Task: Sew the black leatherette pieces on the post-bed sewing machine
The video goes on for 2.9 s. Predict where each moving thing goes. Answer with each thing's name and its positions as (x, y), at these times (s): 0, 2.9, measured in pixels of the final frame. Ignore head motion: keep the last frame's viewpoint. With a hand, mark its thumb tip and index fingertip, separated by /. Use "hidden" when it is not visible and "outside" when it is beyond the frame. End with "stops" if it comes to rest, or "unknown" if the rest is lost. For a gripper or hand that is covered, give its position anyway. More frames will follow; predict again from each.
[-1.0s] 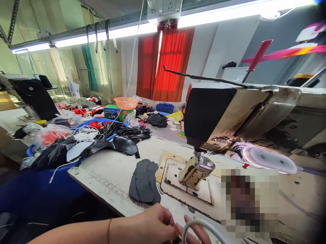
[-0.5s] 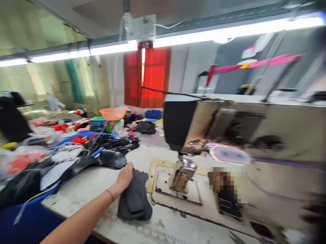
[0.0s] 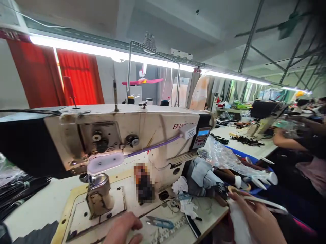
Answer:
blue-grey cloth: (201, 178) outside
left hand: (139, 232)/(140, 230) outside

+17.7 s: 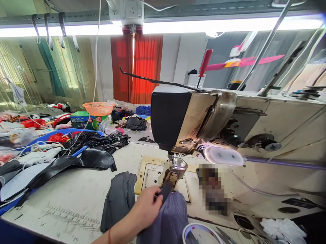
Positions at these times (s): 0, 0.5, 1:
black leatherette piece: (165, 192) (122, 189) (125, 194)
left hand: (160, 196)/(161, 200) (127, 168)/(126, 169) (127, 172)/(126, 174)

